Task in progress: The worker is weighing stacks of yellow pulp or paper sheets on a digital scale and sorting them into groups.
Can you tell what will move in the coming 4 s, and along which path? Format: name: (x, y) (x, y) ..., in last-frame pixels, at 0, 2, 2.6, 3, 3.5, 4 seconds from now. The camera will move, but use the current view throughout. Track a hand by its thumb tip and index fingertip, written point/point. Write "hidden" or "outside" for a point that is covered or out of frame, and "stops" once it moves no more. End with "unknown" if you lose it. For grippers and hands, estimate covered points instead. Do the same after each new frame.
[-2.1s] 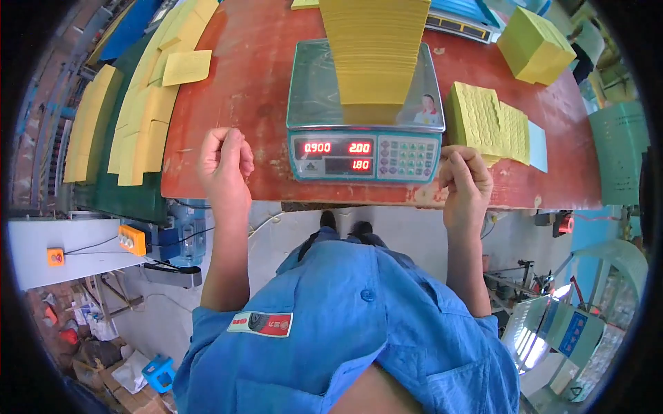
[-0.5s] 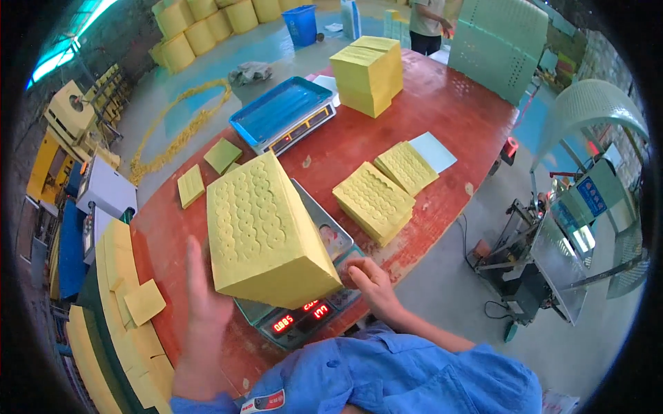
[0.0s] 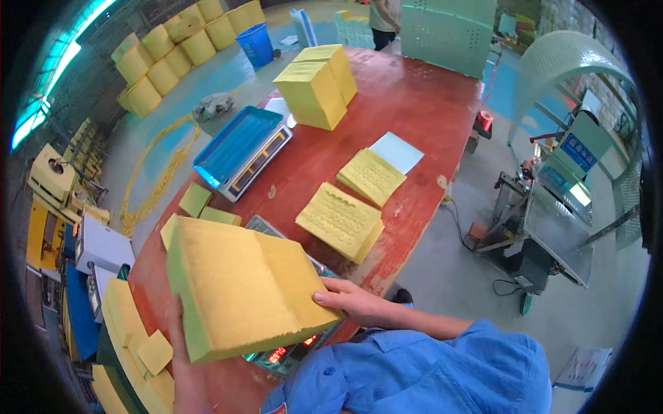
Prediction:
tall stack of yellow paper: (247, 290) (395, 49) stops
thin stack of yellow paper: (154, 352) (154, 352) (154, 352) (154, 352) (159, 343) (125, 339)
left hand: (177, 291)/(196, 274) (456, 70)/(448, 64) outside/(234, 410) outside/(212, 407) outside outside
right hand: (315, 292)/(302, 285) (427, 94)/(427, 97) (308, 352)/(306, 359) (190, 390)/(197, 395) (166, 343)/(179, 348) (132, 335)/(132, 334)

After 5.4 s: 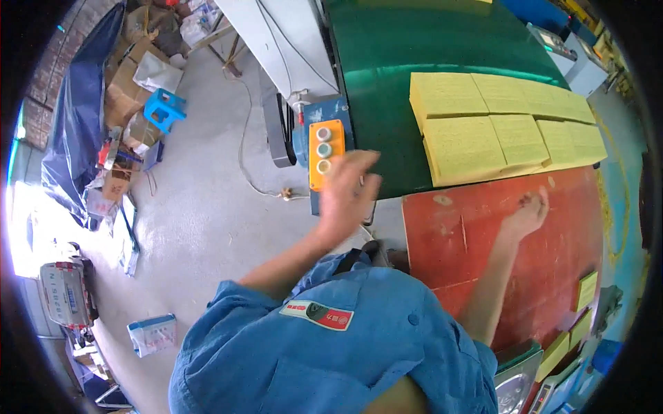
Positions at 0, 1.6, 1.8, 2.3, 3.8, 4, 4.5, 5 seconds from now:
left hand: (371, 179)/(373, 156) (327, 183)/(329, 164) (330, 184)/(332, 165) (327, 182)/(328, 166) (321, 176)/(322, 161) (323, 175)/(326, 160) (322, 184)/(325, 169) (325, 186)/(325, 169)
right hand: (537, 196)/(541, 188) (352, 253)/(350, 247) (353, 268)/(353, 262) (357, 282)/(357, 277) (384, 309)/(383, 303) (389, 302)/(388, 297) stops

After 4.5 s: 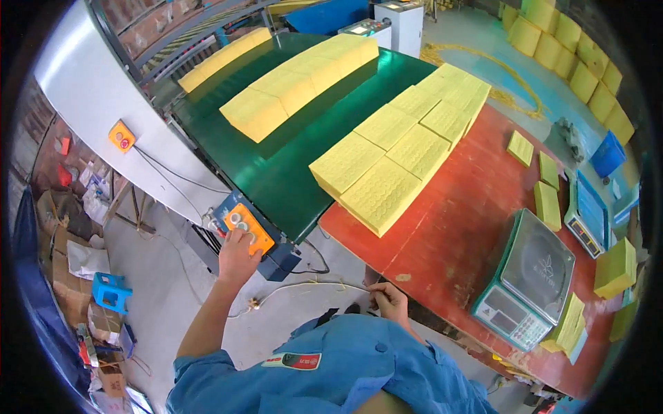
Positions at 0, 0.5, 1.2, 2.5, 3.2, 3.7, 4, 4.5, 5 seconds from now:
block of embossed yellow paper: (380, 197) (380, 197) (380, 197) (395, 242) (428, 238) (435, 235) (477, 238) (560, 257) (556, 261)
left hand: (258, 252)/(251, 239) (260, 251)/(251, 240) (318, 217)/(311, 197) (375, 262)/(390, 212) (401, 282)/(409, 230) (410, 263)/(416, 240) (444, 237)/(451, 221) (543, 241)/(546, 244) (540, 234)/(539, 231)
right hand: (376, 293)/(370, 289) (377, 292)/(372, 289) (397, 280)/(391, 275) (379, 285)/(373, 275) (432, 287)/(454, 261) (432, 275)/(456, 250) (486, 295)/(505, 269) (578, 266)/(580, 259) (585, 266)/(580, 253)

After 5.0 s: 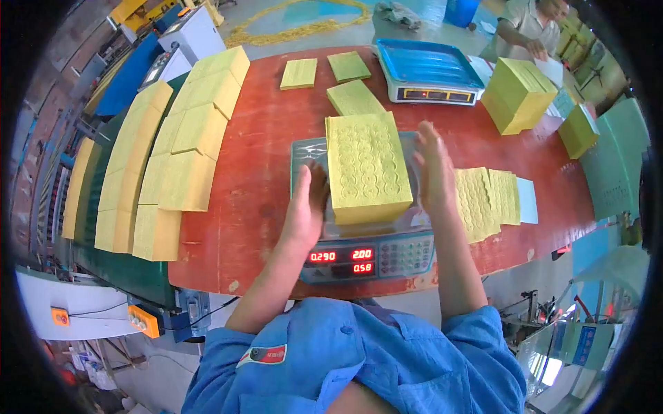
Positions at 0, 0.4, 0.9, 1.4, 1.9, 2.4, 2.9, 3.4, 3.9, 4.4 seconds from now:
block of embossed yellow paper: (187, 181) (187, 181) (187, 181) (206, 176) (207, 188) (196, 229) (207, 270) (207, 283) (230, 233) (229, 229)
left hand: (301, 168)/(319, 156) (320, 171)/(334, 158) (184, 184)/(168, 177) (196, 180)/(185, 168) (197, 197)/(193, 181) (175, 244)/(176, 233) (191, 278)/(208, 271) (200, 291)/(210, 277) (196, 275)/(180, 244) (211, 270)/(203, 234)
right hand: (426, 142)/(415, 130) (415, 152)/(402, 141) (225, 205)/(221, 193) (230, 161)/(229, 151) (245, 178)/(241, 171) (236, 197)/(239, 188) (225, 270)/(227, 248) (226, 287)/(229, 261) (242, 224)/(242, 211) (254, 234)/(257, 221)

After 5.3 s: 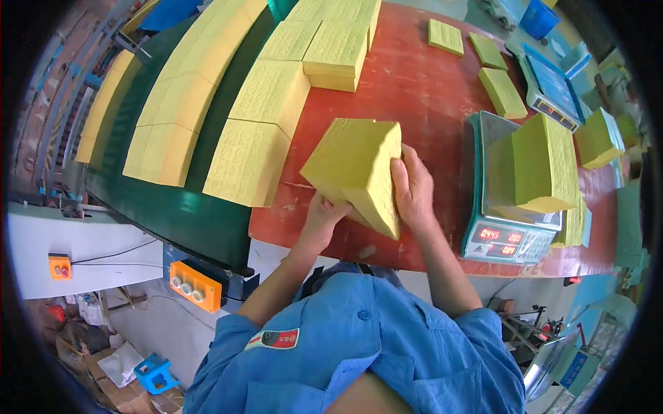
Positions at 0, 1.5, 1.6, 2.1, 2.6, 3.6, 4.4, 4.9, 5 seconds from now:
block of embossed yellow paper: (544, 164) (544, 164) (544, 164) (544, 164) (544, 164) (544, 164) (522, 174) (528, 169) (528, 169)
block of embossed yellow paper: (355, 174) (388, 231) (395, 237) (452, 283) (596, 156) (574, 149) (558, 126) (570, 140) (570, 140)
left hand: (349, 201)/(343, 181) (348, 203)/(373, 199) (353, 209)/(378, 204) (422, 295)/(410, 223) (601, 133)/(575, 121) (575, 122)/(550, 124) (534, 110)/(533, 109) (551, 326)/(557, 313) (537, 355)/(541, 345)
right hand: (395, 164)/(397, 153) (453, 209)/(415, 193) (458, 229)/(418, 204) (470, 281)/(461, 239) (610, 138)/(584, 130) (586, 128)/(563, 133) (563, 138)/(545, 129) (503, 281)/(494, 276) (447, 329)/(436, 329)

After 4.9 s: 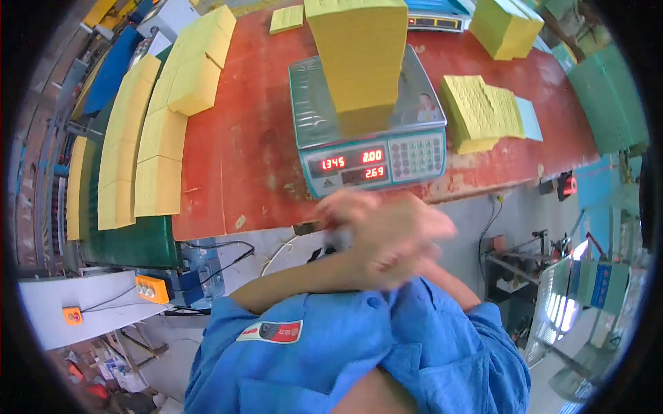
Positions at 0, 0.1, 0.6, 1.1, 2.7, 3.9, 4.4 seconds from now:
a few yellow paper sheets: hidden hidden hidden hidden (342, 36) (264, 208) (254, 206)
left hand: (420, 240)/(430, 219) (444, 289)/(455, 274) (427, 345)/(433, 338) (456, 312)/(461, 303) (363, 54)/(361, 50) (275, 240)/(272, 238) (248, 235)/(260, 225)
right hand: (350, 206)/(339, 205) (291, 271)/(289, 275) (253, 307)/(258, 309) (322, 289)/(325, 293) (255, 219)/(249, 212) (283, 197)/(273, 207) (299, 211)/(294, 205)

